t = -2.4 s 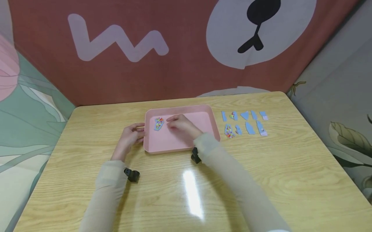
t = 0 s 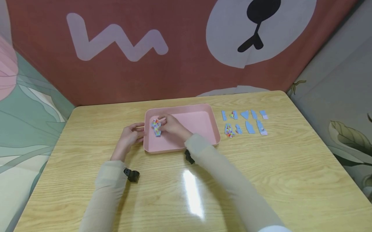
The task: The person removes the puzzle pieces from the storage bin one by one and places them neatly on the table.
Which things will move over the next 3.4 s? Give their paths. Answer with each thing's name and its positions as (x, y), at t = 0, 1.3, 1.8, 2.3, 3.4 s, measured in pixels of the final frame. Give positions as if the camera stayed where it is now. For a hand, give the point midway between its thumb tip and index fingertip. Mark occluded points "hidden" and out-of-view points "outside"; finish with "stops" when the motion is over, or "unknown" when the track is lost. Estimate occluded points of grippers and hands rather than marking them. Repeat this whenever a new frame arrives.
blue puzzle piece with colorful balloon pattern: (156, 127) (192, 109) (203, 107) (212, 108) (250, 113)
right hand: (159, 124) (196, 106) (208, 105) (218, 105) (255, 111)

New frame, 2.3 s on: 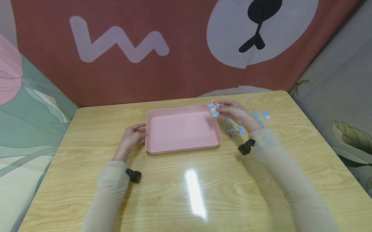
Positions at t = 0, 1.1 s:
blue puzzle piece with colorful balloon pattern: (213, 108) (251, 113)
right hand: (219, 105) (256, 111)

